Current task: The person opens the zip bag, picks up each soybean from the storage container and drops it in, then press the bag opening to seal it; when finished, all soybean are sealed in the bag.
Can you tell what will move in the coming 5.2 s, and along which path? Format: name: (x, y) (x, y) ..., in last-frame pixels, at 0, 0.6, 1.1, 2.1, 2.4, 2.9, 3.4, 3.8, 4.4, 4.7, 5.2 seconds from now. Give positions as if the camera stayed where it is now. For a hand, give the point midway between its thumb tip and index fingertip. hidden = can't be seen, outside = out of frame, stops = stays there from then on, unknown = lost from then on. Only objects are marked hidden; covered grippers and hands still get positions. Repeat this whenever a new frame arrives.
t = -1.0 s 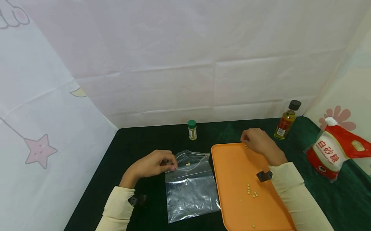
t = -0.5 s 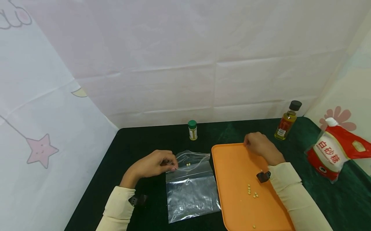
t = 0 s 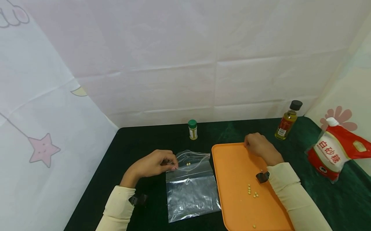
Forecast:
yellow soybean: hidden hidden (235, 132) (226, 128) (216, 134) (206, 144) (201, 150) (191, 163) stops
right hand: (241, 147) (239, 141) (232, 132) (223, 129) (214, 135) (203, 144) (198, 148) (203, 145) (237, 137) (245, 143) (245, 145)

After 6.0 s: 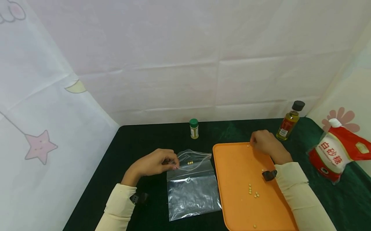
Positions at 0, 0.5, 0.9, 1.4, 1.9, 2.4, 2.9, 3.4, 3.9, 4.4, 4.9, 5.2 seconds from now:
yellow soybean: hidden hidden (244, 134) (242, 132) (230, 135) (211, 146) (204, 151) (184, 164) stops
right hand: (247, 144) (243, 137) (240, 134) (238, 131) (227, 135) (209, 146) (202, 148) (213, 141) (239, 139) (243, 144) stops

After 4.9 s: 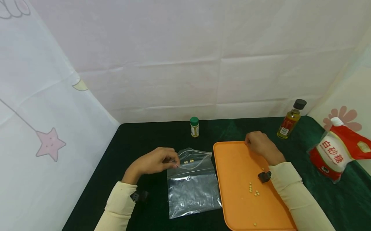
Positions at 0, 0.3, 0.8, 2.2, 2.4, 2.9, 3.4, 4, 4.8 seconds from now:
yellow soybean: (246, 141) (245, 138) (243, 135) (231, 127) (226, 131) (213, 140) (204, 148) (194, 161) (194, 161)
right hand: (242, 144) (242, 144) (238, 135) (227, 128) (223, 131) (210, 140) (202, 147) (212, 143) (252, 161)

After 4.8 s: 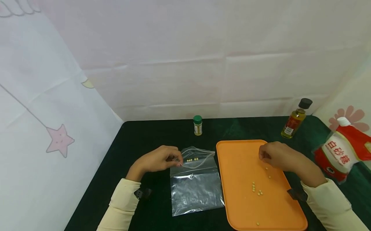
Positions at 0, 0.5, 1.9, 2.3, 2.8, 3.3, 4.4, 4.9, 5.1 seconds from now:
yellow soybean: (267, 168) (265, 168) (230, 146) (217, 148) (198, 160) stops
yellow soybean: (253, 183) (253, 183) (253, 183) (253, 183) (253, 183) (253, 183) (252, 183) (246, 171) (243, 167)
right hand: (256, 160) (260, 168) (227, 146) (213, 148) (200, 149) (216, 155) (245, 180) (240, 171) (237, 165)

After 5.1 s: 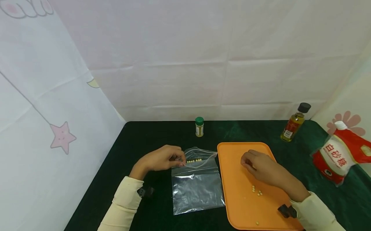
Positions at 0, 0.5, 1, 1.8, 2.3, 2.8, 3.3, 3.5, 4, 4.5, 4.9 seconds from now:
yellow soybean: (244, 167) (238, 156) (231, 152) (203, 159) stops
yellow soybean: (253, 187) (253, 187) (253, 187) (253, 187) (253, 187) (253, 187) (252, 184) (247, 176) (234, 157) (230, 151) (219, 149)
right hand: (238, 165) (234, 157) (227, 152) (206, 149) (233, 170) (248, 186) (246, 184) (242, 177) (231, 158) (226, 151) (216, 149)

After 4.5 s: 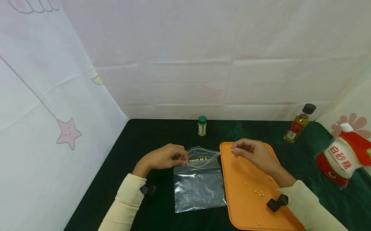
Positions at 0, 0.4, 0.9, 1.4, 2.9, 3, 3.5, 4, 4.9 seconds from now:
yellow soybean: (232, 151) (222, 149) (218, 144) (209, 144) (207, 142) (205, 140) (204, 158) stops
right hand: (229, 151) (219, 149) (214, 144) (220, 141) (203, 142) (201, 142) (201, 147) (227, 162) (234, 178)

